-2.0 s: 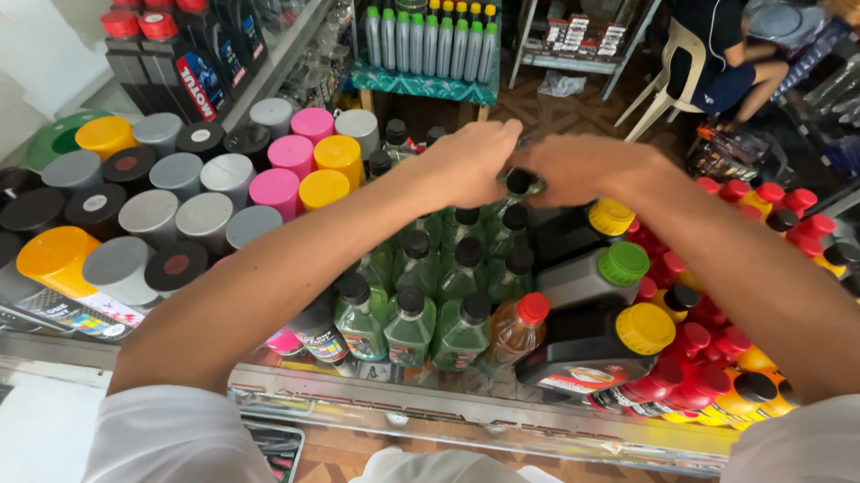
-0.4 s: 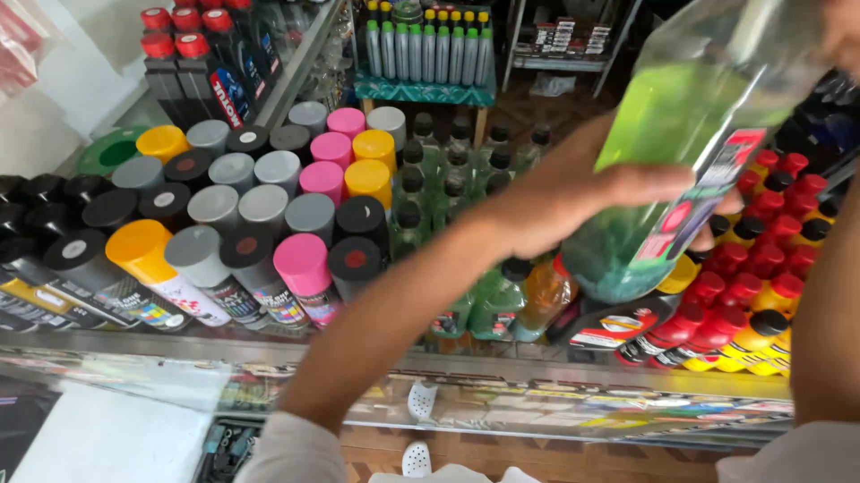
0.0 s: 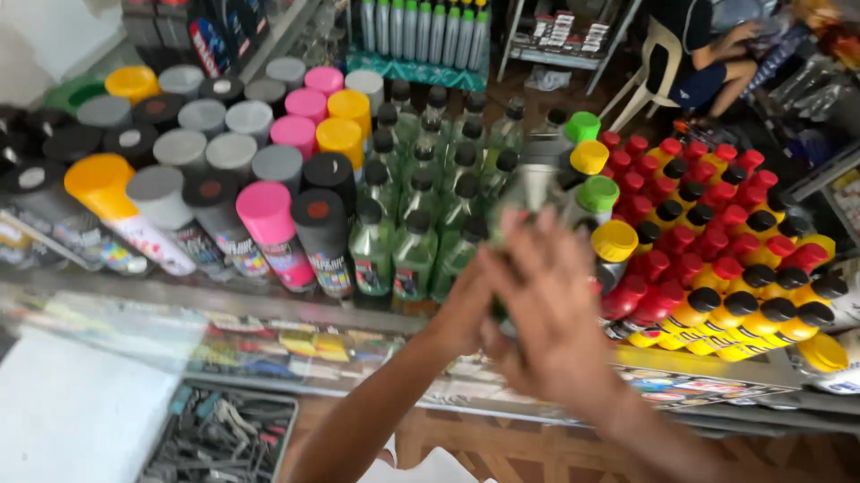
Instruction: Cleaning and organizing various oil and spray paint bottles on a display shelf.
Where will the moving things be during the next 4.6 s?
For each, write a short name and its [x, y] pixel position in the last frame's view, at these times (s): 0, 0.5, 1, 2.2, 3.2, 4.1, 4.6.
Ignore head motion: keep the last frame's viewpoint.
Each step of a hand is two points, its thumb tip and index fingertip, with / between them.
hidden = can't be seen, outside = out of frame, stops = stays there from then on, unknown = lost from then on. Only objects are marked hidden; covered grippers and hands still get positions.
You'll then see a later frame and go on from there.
green liquid bottle with black and red label: [521, 235] [529, 355] [525, 384] [449, 355] [428, 346] [442, 351] [441, 350]
dark wiping cloth: hidden hidden [542, 353] [478, 333] [434, 419] [472, 376] [466, 334]
left hand: [504, 262]/[520, 250] [514, 348]/[524, 329] [527, 382]/[512, 334] [449, 373]/[450, 330] [417, 359]/[420, 317] [448, 373]/[443, 321] [431, 358]/[438, 320]
right hand: [493, 317]/[480, 256] [531, 401]/[544, 317] [541, 379]/[546, 363] [424, 410]/[466, 334] [407, 471]/[417, 432] [429, 454]/[468, 370] [430, 388]/[461, 305]

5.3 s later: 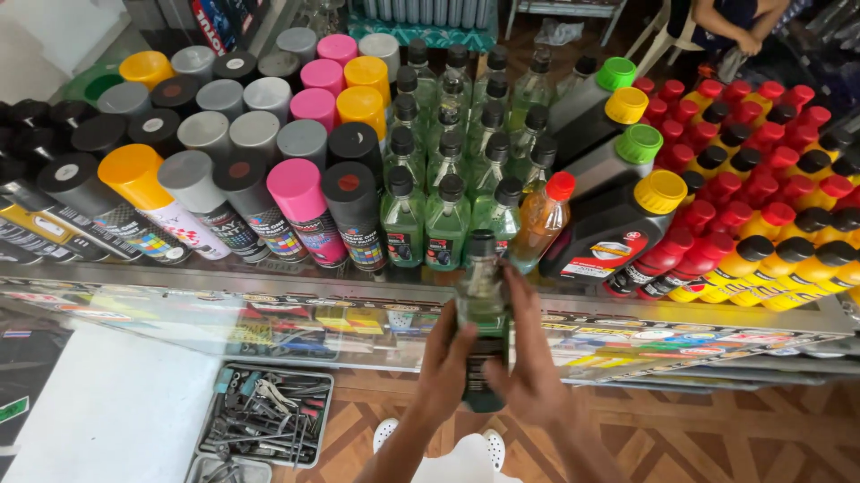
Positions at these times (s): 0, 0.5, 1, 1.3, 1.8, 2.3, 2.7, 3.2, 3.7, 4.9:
green liquid bottle with black and red label: [484, 322] [482, 339] [440, 320] [475, 336] [444, 327] [433, 321] [501, 336] [446, 325] [461, 335] [473, 364]
dark wiping cloth: [508, 314] [512, 328] [477, 386] [491, 303] [478, 360] [467, 372] [528, 322] [499, 361] [497, 373] [514, 312]
left hand: [469, 331]/[473, 299] [472, 342]/[484, 313] [451, 337]/[438, 300] [480, 354]/[476, 308] [424, 328]/[434, 306] [453, 333]/[430, 296] [501, 350]/[488, 292] [482, 343]/[443, 298] [485, 368]/[469, 297] [495, 395]/[467, 343]
right hand: [482, 369]/[503, 277] [480, 394]/[510, 297] [448, 442]/[462, 392] [478, 372]/[491, 281] [457, 450]/[479, 359] [449, 424]/[471, 359] [495, 390]/[522, 293] [486, 394]/[494, 344] [520, 401]/[493, 366] [471, 370]/[454, 328]

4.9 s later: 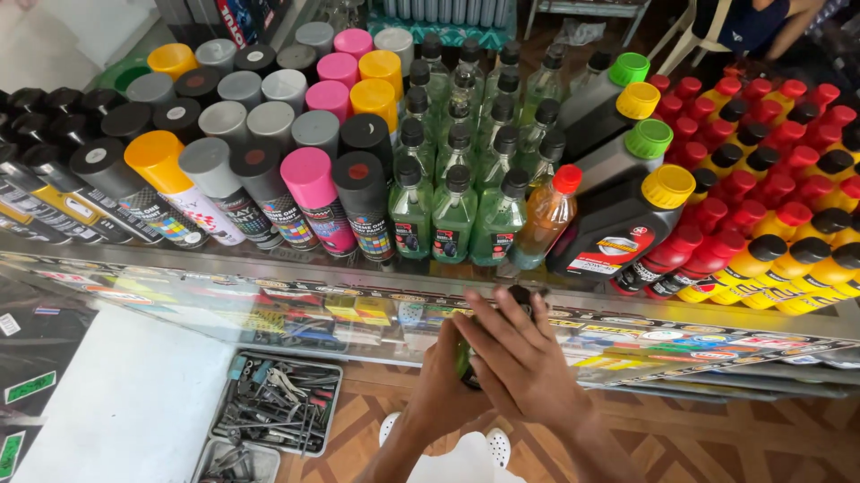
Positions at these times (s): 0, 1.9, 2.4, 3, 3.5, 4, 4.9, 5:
green liquid bottle with black and red label: [478, 352] [525, 342] [540, 351] [634, 216] [595, 17] [581, 27] [539, 102] [538, 105]
dark wiping cloth: [520, 302] hidden hidden [695, 126] outside outside hidden hidden
left hand: [499, 383]/[473, 333] [568, 359]/[534, 306] [591, 371]/[551, 321] [671, 272]/[632, 202] [616, 62]/outside [590, 65]/outside [552, 53]/[540, 38] [547, 44]/[538, 37]

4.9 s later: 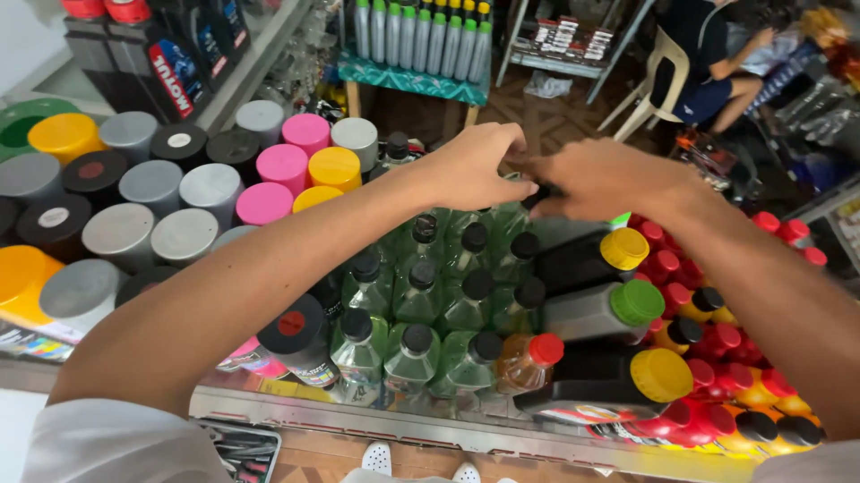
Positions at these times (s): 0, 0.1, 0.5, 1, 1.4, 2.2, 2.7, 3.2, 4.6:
green liquid bottle with orange and white label: hidden hidden hidden [535, 187] [546, 172] outside outside outside outside
left hand: [535, 186]/[521, 157] [530, 177]/[518, 157] [530, 186]/[515, 157] [507, 174]/[501, 148] [487, 173]/[480, 142] outside outside outside outside
right hand: [529, 224]/[546, 195] [529, 224]/[544, 196] [529, 221]/[541, 197] [536, 196]/[523, 175] [561, 156]/[550, 130] unknown

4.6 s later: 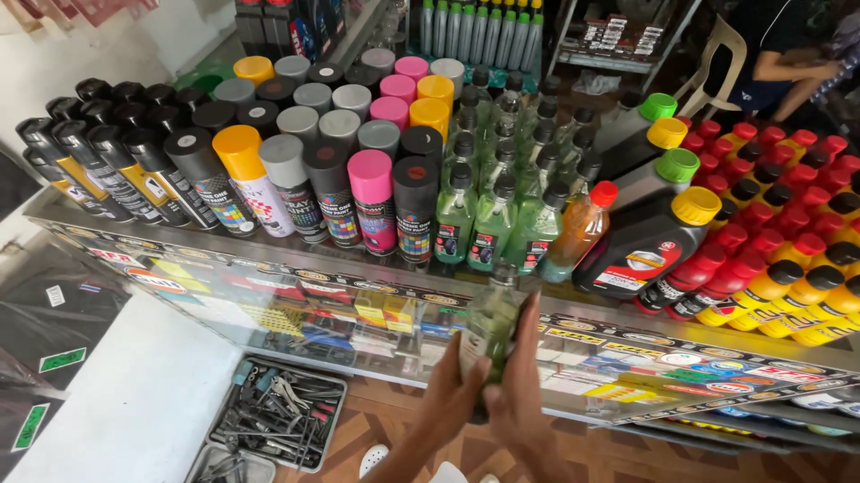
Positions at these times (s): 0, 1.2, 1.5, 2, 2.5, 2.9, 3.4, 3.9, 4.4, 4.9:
green liquid bottle with orange and white label: [489, 342] [501, 346] [503, 357] [490, 356] [496, 358] [511, 358] [513, 355] [489, 328] [520, 361] [524, 356]
dark wiping cloth: [525, 302] [521, 361] [535, 340] [503, 388] [500, 403] [536, 347] [533, 350] [486, 407] [543, 352] [548, 348]
left hand: [482, 359]/[479, 330] [504, 379]/[499, 330] [505, 384]/[500, 339] [482, 361]/[511, 366] [494, 365]/[495, 330] [506, 376]/[506, 333] [515, 369]/[517, 335] [489, 337]/[495, 317] [516, 380]/[525, 340] [525, 369]/[534, 337]
right hand: [508, 356]/[511, 303] [531, 332]/[526, 279] [560, 300]/[518, 266] [524, 346]/[536, 298] [519, 386]/[514, 353] [530, 371]/[535, 334] [517, 378]/[545, 318] [496, 409]/[510, 376] [512, 408]/[551, 322] [516, 402]/[555, 323]

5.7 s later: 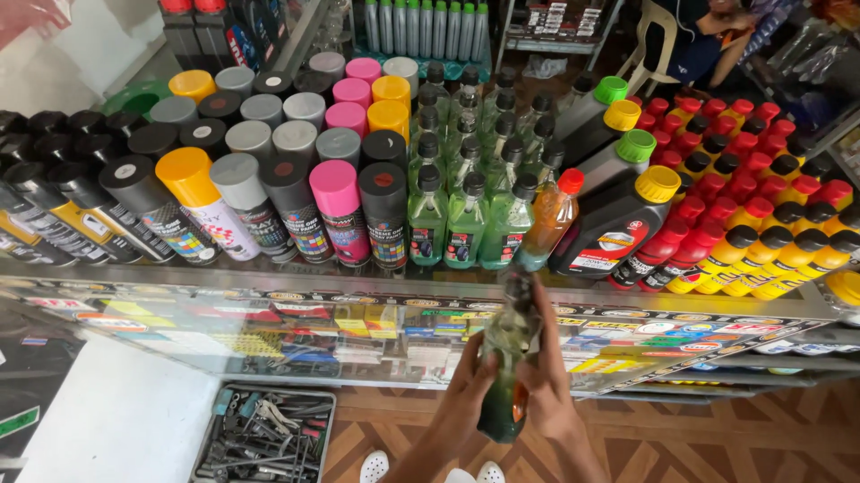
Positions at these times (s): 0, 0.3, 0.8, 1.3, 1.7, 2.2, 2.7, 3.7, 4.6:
green liquid bottle with orange and white label: [508, 360] [458, 338] [506, 357] [474, 341] [479, 358] [473, 356] [502, 364] [493, 364] [484, 405]
dark wiping cloth: [528, 311] [492, 361] [529, 326] [509, 392] [529, 384] [505, 369] [532, 336] [545, 344] [529, 368]
left hand: [489, 356]/[489, 330] [479, 358]/[457, 313] [500, 371]/[505, 333] [475, 366]/[471, 320] [467, 372]/[482, 337] [452, 362]/[462, 335] [491, 378]/[496, 337] [497, 377]/[483, 324] [489, 430]/[487, 371]
right hand: [513, 371]/[527, 290] [466, 455]/[485, 373] [507, 400]/[527, 308] [510, 414]/[502, 380] [542, 402]/[534, 379] [468, 423]/[489, 348] [499, 390]/[525, 326] [549, 410]/[548, 346] [511, 384]/[513, 366]

